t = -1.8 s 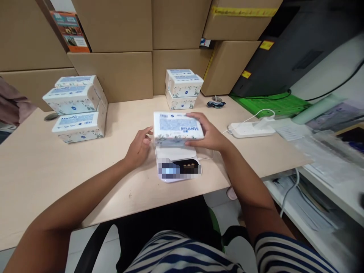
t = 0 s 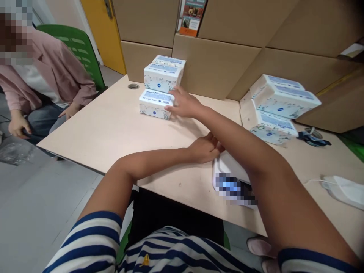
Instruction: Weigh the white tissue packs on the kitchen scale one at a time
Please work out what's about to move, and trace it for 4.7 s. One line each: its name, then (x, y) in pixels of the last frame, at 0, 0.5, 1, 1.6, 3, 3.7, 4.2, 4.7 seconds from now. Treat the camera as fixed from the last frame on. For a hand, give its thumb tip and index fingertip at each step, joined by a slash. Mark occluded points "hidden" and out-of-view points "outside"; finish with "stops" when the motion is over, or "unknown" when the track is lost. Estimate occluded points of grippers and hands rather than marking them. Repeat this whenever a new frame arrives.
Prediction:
white tissue pack: (156, 104) (151, 113) (261, 105) (284, 151) stops
left hand: (224, 146)/(224, 140) (221, 152)/(227, 141) unknown
right hand: (165, 111)/(166, 95) (158, 130)/(156, 111) (236, 128)/(248, 88) (274, 172)/(269, 142) (348, 151)/(306, 128) (330, 151)/(305, 128) (344, 149)/(306, 129) unknown

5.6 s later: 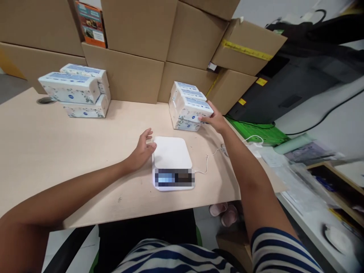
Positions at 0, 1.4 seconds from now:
white tissue pack: (195, 108) (181, 115)
white tissue pack: (69, 87) (81, 97)
left hand: (156, 143)/(151, 129) (164, 154)/(159, 142)
right hand: (198, 118)/(204, 101) (91, 112)/(93, 96)

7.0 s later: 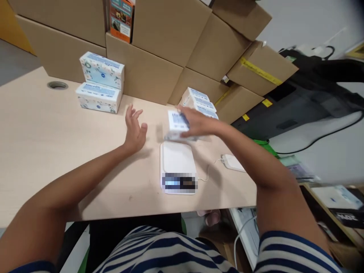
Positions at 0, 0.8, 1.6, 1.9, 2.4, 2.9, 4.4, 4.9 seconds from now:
white tissue pack: (180, 124) (166, 106) (172, 108) stops
white tissue pack: (98, 98) (98, 98) (98, 98) (95, 102) (92, 116) (184, 137) (190, 149) (190, 149)
left hand: (145, 128)/(141, 112) (135, 119)/(132, 111) (139, 125)/(141, 133) (142, 134)/(144, 138) (150, 141)/(152, 143) (150, 138)/(151, 140) (157, 133)/(151, 138) (157, 133)/(151, 137)
right hand: (177, 136)/(169, 107) (166, 111)/(168, 103) (123, 98)/(122, 95) (98, 111)/(95, 97) (103, 130)/(95, 104) (187, 158)/(188, 120) (237, 154)/(226, 133) (235, 152)/(224, 133)

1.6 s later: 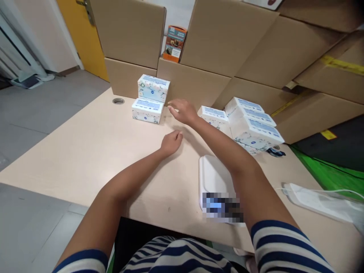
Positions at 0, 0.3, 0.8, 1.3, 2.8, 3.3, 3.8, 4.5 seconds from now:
white tissue pack: (147, 111) (145, 111) (142, 123) (236, 153) (240, 167) stops
left hand: (180, 133)/(181, 141) (182, 142)/(183, 146) (189, 150)/(190, 152) (190, 147)/(190, 149) (199, 143)/(191, 147) (199, 142)/(191, 146) (196, 142)/(192, 146) (204, 144)/(192, 147)
right hand: (169, 108)/(167, 105) (146, 118)/(145, 107) (149, 135)/(144, 113) (240, 178)/(242, 133) (324, 187)/(298, 152) (319, 183)/(293, 151) (277, 172)/(281, 146) (319, 177)/(301, 152)

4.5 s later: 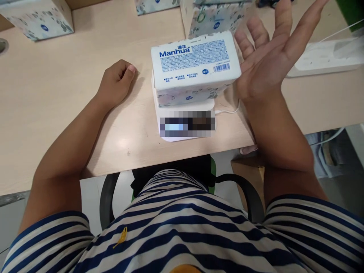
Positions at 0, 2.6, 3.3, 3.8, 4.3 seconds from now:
white tissue pack: hidden outside outside (190, 54) (192, 77)
left hand: (137, 62)/(134, 76) (137, 82)/(141, 79) (135, 79)/(140, 75) (131, 74)/(134, 70) (132, 74)/(134, 71)
right hand: (312, 15)/outside (14, 2)/outside outside (199, 91)/(225, 37) (198, 99)/(211, 58)

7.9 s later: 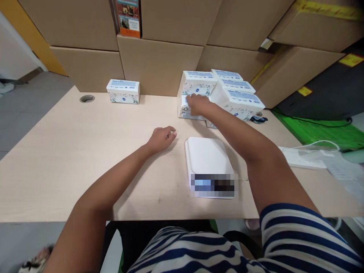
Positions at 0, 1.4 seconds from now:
white tissue pack: (123, 91) (230, 100)
right hand: (184, 118)/(187, 103) (268, 85)/(253, 65)

